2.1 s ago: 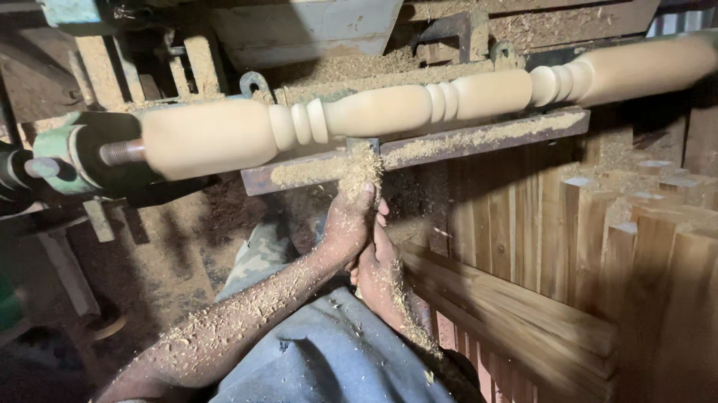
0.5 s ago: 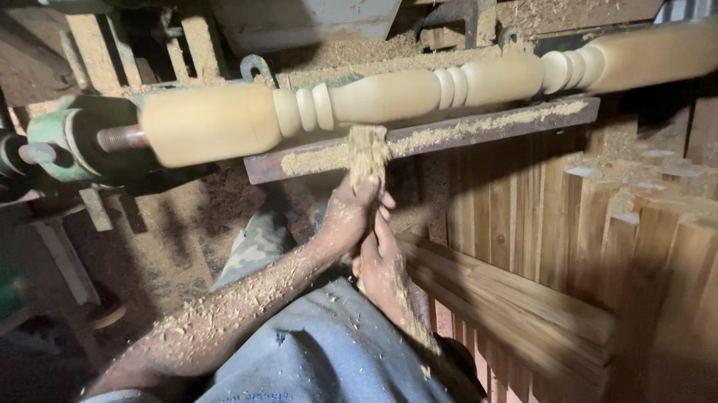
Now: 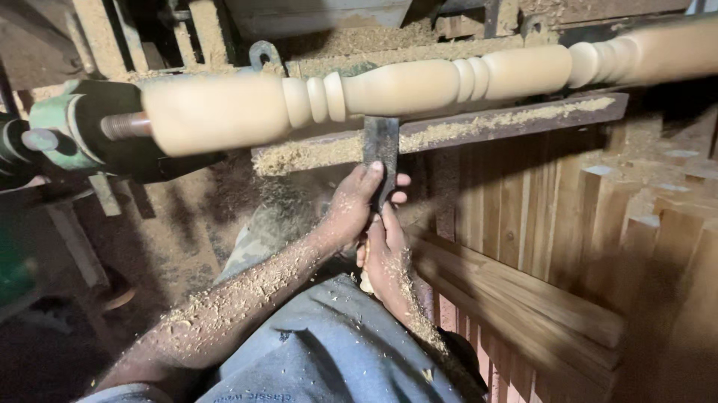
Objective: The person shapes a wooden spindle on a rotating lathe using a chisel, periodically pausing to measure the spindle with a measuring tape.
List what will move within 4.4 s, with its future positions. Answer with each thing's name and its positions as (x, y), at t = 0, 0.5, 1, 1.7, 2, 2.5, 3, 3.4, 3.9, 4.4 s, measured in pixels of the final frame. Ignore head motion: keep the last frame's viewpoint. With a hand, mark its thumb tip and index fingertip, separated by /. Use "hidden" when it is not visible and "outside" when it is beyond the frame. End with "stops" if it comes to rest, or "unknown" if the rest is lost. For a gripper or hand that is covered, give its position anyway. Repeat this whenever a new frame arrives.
flat steel wood-turning chisel: (380, 195) (377, 192) (382, 192) (387, 193) (393, 192) (403, 193) (407, 192) (403, 188) (395, 186) (392, 186)
left hand: (374, 162)/(393, 177) (376, 160)/(389, 182) (376, 160)/(390, 182) (387, 161)/(396, 169) (395, 159)/(397, 167) (404, 165)/(415, 183) (402, 160)/(419, 179) (398, 159)/(414, 175) (388, 156)/(406, 176) (388, 158)/(405, 183)
right hand: (375, 218)/(376, 196) (372, 219)/(373, 196) (373, 217)/(373, 196) (384, 221)/(389, 197) (389, 221)/(393, 199) (400, 222)/(404, 196) (406, 219)/(407, 193) (399, 219)/(400, 194) (390, 216)/(391, 192) (387, 215)/(389, 192)

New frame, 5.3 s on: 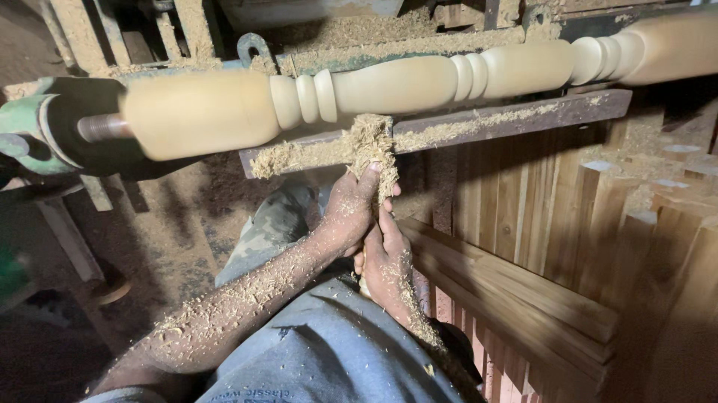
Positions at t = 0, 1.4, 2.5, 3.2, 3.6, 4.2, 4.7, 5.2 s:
flat steel wood-turning chisel: (377, 196) (370, 204) (404, 186) (410, 182) (414, 181) (409, 180) (396, 185) (383, 190)
left hand: (372, 166)/(388, 185) (357, 197)/(377, 207) (397, 161)/(412, 187) (402, 157)/(415, 175) (406, 156)/(418, 176) (402, 158)/(413, 171) (387, 160)/(399, 177) (373, 166)/(386, 188)
right hand: (370, 220)/(369, 198) (381, 234)/(395, 210) (399, 221)/(396, 197) (406, 217)/(403, 189) (410, 215)/(408, 189) (407, 220)/(408, 195) (390, 219)/(387, 196) (375, 225)/(371, 203)

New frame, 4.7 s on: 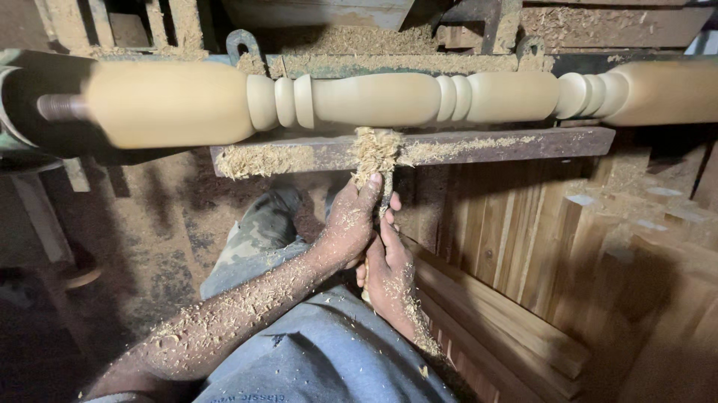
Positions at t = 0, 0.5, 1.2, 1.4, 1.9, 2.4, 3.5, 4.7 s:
flat steel wood-turning chisel: (381, 201) (368, 206) (358, 208) (360, 208) (393, 206) (416, 197) stops
left hand: (374, 175)/(385, 193) (360, 180)/(371, 203) (350, 183)/(362, 204) (351, 185)/(364, 208) (392, 180)/(406, 189) (410, 164)/(422, 174) (411, 162)/(429, 180) (415, 157)/(433, 188)
right hand: (372, 235)/(372, 211) (356, 240)/(355, 217) (344, 242)/(351, 214) (347, 250)/(356, 225) (383, 246)/(390, 220) (415, 225)/(416, 201) (419, 225)/(418, 198) (416, 227)/(423, 197)

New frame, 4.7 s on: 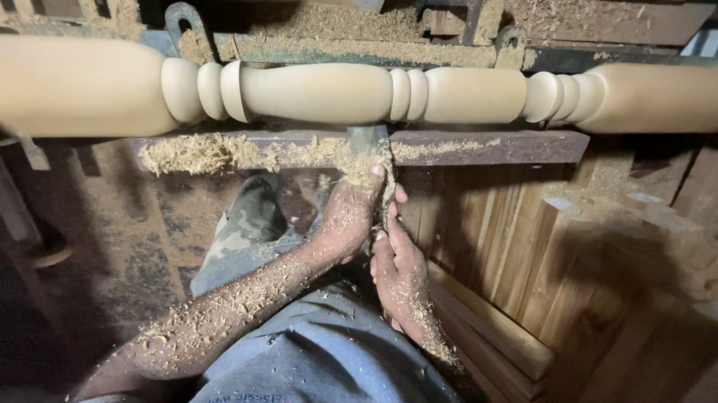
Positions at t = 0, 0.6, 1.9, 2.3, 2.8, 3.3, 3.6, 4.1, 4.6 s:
flat steel wood-turning chisel: (384, 203) (386, 201) (379, 206) (377, 210) (377, 213) (374, 213) (370, 214) (368, 218) (363, 219)
left hand: (376, 165)/(396, 198) (376, 168)/(398, 196) (371, 172)/(393, 201) (377, 173)/(393, 201) (376, 181)/(392, 208) (371, 187)/(385, 211) (367, 184)/(383, 209) (367, 187)/(384, 214) (364, 185)/(378, 213)
right hand: (378, 237)/(389, 204) (386, 234)/(390, 200) (378, 241)/(384, 207) (374, 246)/(383, 211) (371, 251)/(384, 215) (367, 249)/(383, 216) (361, 251)/(379, 217) (357, 253)/(375, 219) (353, 253)/(369, 221)

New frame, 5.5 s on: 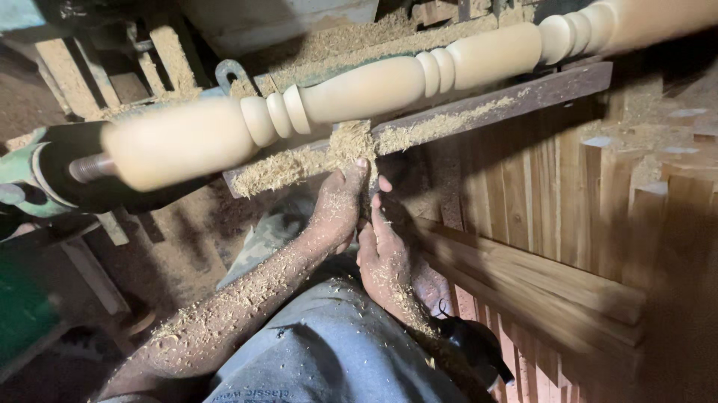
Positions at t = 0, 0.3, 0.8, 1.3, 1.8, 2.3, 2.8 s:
flat steel wood-turning chisel: (368, 195) (380, 223) (505, 168) (507, 151) (523, 145) stops
left hand: (358, 163)/(377, 188) (334, 163)/(379, 175) (498, 136)/(508, 141) (494, 119)/(510, 130) (504, 111)/(521, 118) (498, 112)/(512, 116) (503, 108)/(518, 113)
right hand: (366, 230)/(375, 198) (390, 259)/(402, 238) (509, 207)/(516, 175) (518, 192)/(522, 156) (534, 176)/(540, 142) (531, 181)/(534, 140) (536, 178)/(536, 138)

